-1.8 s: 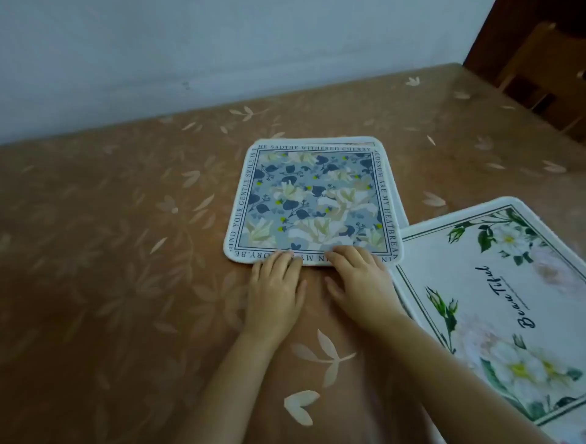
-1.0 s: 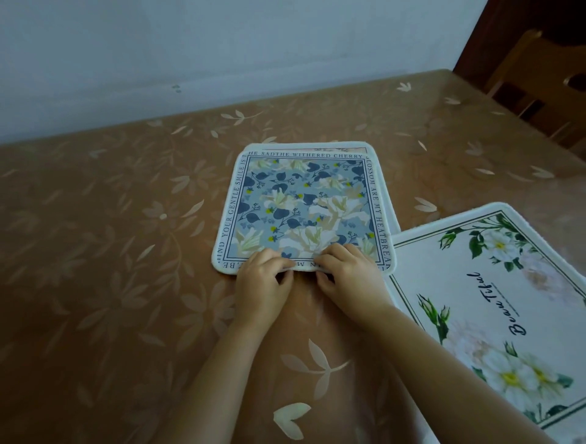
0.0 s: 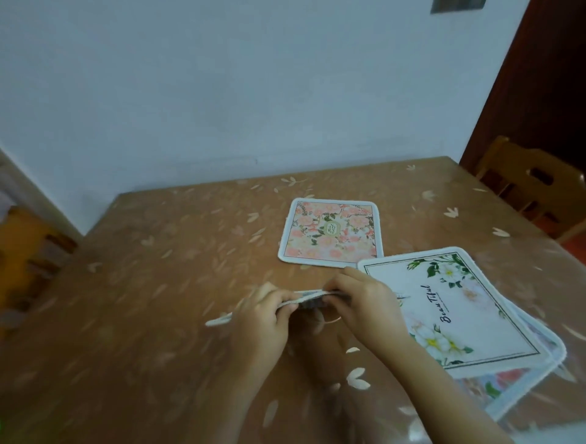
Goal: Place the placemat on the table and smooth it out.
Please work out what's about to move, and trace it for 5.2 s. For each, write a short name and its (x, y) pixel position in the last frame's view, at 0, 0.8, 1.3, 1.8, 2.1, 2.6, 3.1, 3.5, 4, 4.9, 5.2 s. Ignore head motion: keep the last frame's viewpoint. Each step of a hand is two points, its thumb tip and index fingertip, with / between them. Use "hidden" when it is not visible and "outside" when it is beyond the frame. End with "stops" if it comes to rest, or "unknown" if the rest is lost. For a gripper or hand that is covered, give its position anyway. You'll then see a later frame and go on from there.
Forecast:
blue floral placemat with lettered border: (302, 298) outside hidden hidden hidden hidden outside outside outside outside outside
left hand: (291, 306)/(297, 300) outside unknown
right hand: (327, 299)/(328, 294) outside unknown

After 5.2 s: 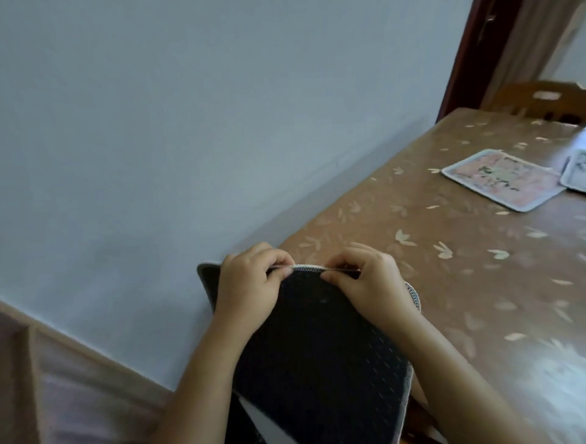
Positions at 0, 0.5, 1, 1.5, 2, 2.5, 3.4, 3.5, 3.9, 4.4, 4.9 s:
blue floral placemat with lettered border: (316, 352) (384, 308) (485, 202) (454, 286) (449, 289) (443, 292) (426, 304) stops
left hand: (289, 268)/(291, 266) (385, 218)/(389, 217) (477, 192)/(483, 187) (426, 315)/(428, 313) (419, 318)/(422, 317) (395, 320)/(398, 312) (359, 322)/(360, 317) (357, 323)/(357, 317) (355, 327)/(354, 319) (355, 330)/(356, 320) (388, 325)/(402, 304)
right hand: (324, 271)/(325, 271) (413, 229)/(416, 226) (516, 201)/(519, 196) (452, 328)/(455, 325) (459, 346)/(462, 344) (450, 355)/(456, 352) (427, 364)/(428, 364) (424, 367)/(424, 367) (422, 373)/(427, 372) (429, 375)/(426, 373) (399, 338)/(418, 320)

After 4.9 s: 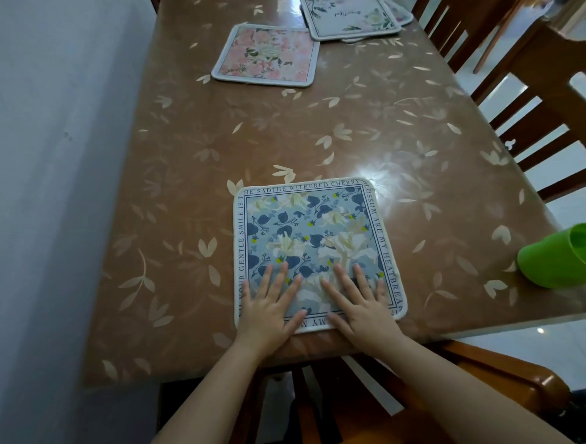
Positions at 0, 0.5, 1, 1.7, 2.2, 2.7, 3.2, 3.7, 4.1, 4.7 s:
left hand: (306, 308)/(298, 272) (300, 238)/(292, 207) (286, 215)/(273, 191) (303, 306)/(281, 261) (305, 308)/(288, 277) (510, 311)/(512, 278) outside outside outside outside
right hand: (324, 312)/(324, 276) (303, 254)/(305, 218) (311, 221)/(329, 193) (330, 309)/(345, 263) (351, 303)/(355, 271) (561, 304)/(557, 265) outside outside outside outside

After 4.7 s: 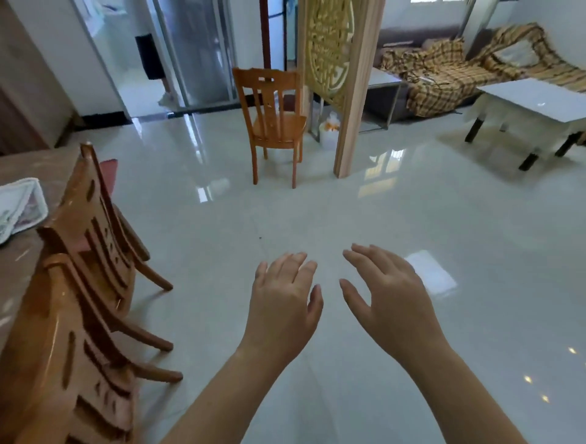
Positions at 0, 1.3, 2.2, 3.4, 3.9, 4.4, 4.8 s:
white "Beautiful" floral placemat: (9, 209) (9, 209) (9, 209) outside outside outside outside
left hand: (313, 290)/(309, 265) (39, 185)/(27, 178) outside outside/(2, 223) outside outside outside
right hand: (345, 284)/(350, 255) (51, 170)/(41, 163) (12, 206)/outside (17, 211)/(7, 212) (5, 214)/(3, 213) outside outside

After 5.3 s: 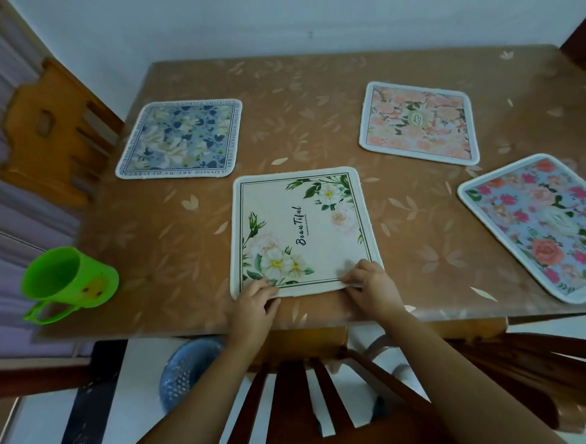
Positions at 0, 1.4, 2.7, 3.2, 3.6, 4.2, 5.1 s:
white "Beautiful" floral placemat: (302, 228) (295, 233) (257, 244) (259, 244) (284, 241) (315, 235) (307, 230)
left hand: (276, 300)/(276, 291) (306, 305)/(310, 298) (234, 310)/(236, 315) (233, 312)/(239, 318) (254, 306)/(259, 312) (256, 284)/(259, 287) (262, 307)/(261, 301)
right hand: (348, 284)/(345, 282) (339, 301)/(336, 287) (272, 311)/(270, 306) (316, 285)/(311, 280) (338, 286)/(336, 287) (345, 296)/(345, 298) (362, 295)/(366, 284)

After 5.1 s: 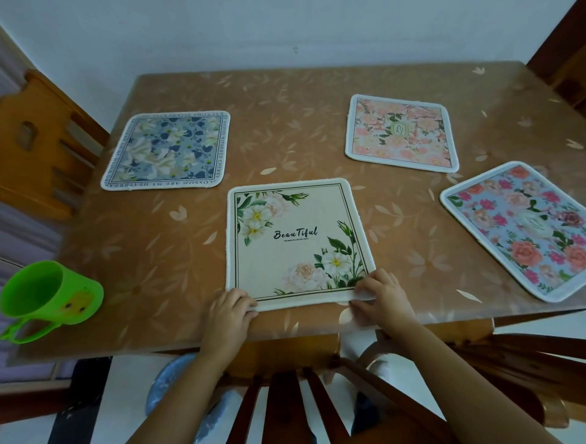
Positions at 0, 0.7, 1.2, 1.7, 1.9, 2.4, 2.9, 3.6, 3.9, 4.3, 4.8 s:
white "Beautiful" floral placemat: (297, 238) (294, 239) (286, 243) stops
left hand: (253, 317)/(252, 311) (251, 318)/(246, 317) (246, 323)/(236, 321) (246, 321)/(237, 320) (250, 317)/(239, 315) (291, 300)/(271, 260) (283, 250)/(271, 219) (276, 224)/(259, 199) (281, 256)/(266, 229) (292, 289)/(272, 263) (300, 295)/(285, 266)
right hand: (353, 302)/(356, 290) (348, 304)/(351, 295) (343, 309)/(348, 302) (343, 309)/(348, 305) (344, 309)/(348, 306) (297, 297)/(305, 260) (289, 256)/(289, 217) (297, 219)/(310, 193) (302, 247)/(319, 218) (299, 288)/(322, 250) (315, 299)/(320, 265)

